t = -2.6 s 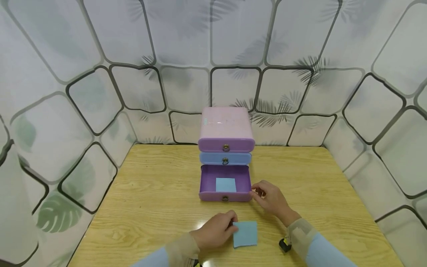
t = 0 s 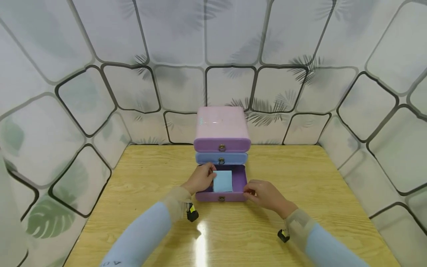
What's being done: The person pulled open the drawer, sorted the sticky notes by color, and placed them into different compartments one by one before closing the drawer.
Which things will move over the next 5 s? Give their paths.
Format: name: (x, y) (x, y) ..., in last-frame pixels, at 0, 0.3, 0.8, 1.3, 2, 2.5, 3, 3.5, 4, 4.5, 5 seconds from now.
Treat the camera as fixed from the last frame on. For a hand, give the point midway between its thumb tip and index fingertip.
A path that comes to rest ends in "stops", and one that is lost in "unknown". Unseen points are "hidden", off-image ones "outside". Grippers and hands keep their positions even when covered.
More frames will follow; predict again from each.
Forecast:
left hand: (217, 173) (216, 174) (216, 176) (216, 178) (215, 179) (214, 175) (208, 132) (216, 131) (219, 133) unknown

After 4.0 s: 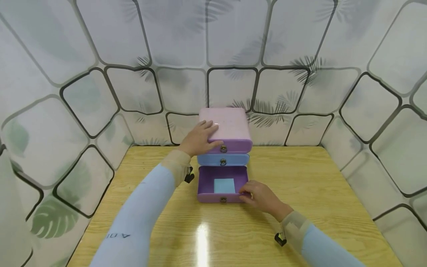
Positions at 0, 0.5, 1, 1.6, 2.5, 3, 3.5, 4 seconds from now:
light blue sticky note: (224, 185) (224, 185) (224, 185) (224, 181) (224, 172) hidden hidden hidden
purple plastic drawer: (223, 186) (223, 186) (224, 185) (223, 183) (222, 178) (222, 174) stops
right hand: (239, 196) (239, 196) (240, 194) (239, 190) (239, 178) (238, 172) (239, 168) (238, 168)

